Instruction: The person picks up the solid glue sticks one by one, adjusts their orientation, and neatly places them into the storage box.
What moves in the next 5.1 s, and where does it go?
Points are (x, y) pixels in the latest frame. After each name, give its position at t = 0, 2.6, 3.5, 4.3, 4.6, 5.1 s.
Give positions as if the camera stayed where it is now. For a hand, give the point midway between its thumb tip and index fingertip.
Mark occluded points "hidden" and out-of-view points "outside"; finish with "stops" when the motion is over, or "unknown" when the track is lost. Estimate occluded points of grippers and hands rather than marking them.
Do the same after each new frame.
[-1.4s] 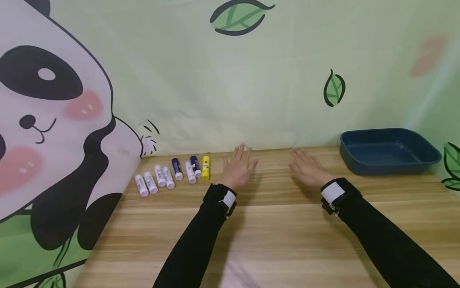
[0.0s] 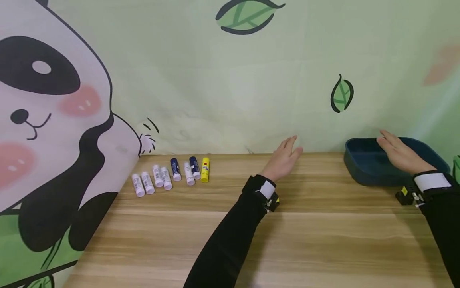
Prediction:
dark blue plastic storage box: (395, 162) (360, 165) (337, 161) (291, 168) (280, 173) (271, 180)
left hand: (291, 141) (308, 153) (285, 150) (243, 157) (232, 162) (224, 169)

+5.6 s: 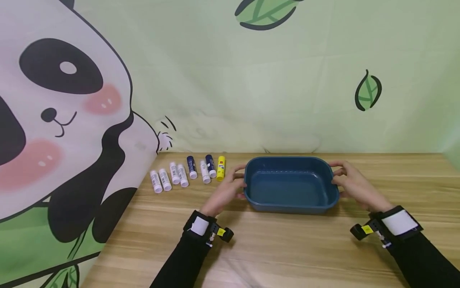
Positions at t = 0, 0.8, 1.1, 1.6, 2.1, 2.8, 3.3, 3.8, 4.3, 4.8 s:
left hand: (241, 171) (242, 172) (242, 172) (242, 172) (224, 160) (155, 166) (157, 174) (159, 175) (162, 176) (155, 173)

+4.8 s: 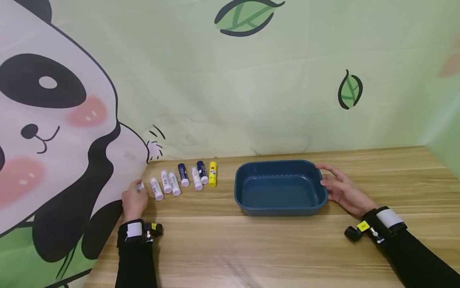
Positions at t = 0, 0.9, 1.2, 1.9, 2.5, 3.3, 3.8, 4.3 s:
white glue stick: (141, 188) (165, 167) (179, 168) (205, 169) (226, 169) (245, 178) (248, 178) (251, 182)
left hand: (147, 182) (167, 158) (179, 158) (206, 159) (226, 160) (245, 168) (249, 171) (251, 173)

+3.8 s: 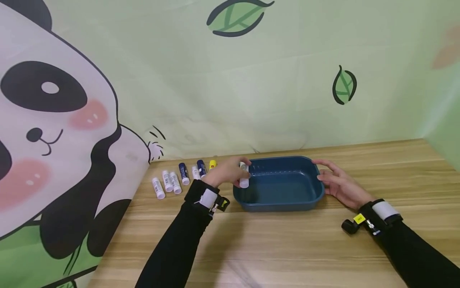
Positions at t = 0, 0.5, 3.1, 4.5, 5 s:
white glue stick: (244, 174) (247, 179) hidden (243, 189) (243, 189)

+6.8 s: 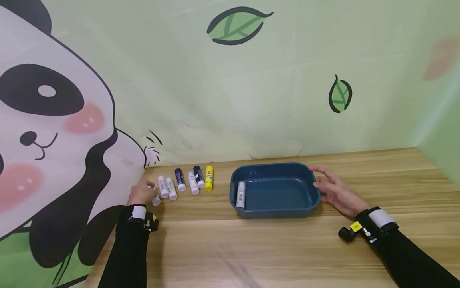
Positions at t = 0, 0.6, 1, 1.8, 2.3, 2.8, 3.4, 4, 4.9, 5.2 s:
white glue stick: (155, 195) (153, 197) (153, 197) (170, 182) (197, 180) (212, 179) (231, 179) (247, 178) (248, 191) (249, 194)
left hand: (158, 186) (160, 188) (160, 187) (178, 171) (201, 169) (215, 170) (233, 170) (248, 172) (250, 184) (250, 186)

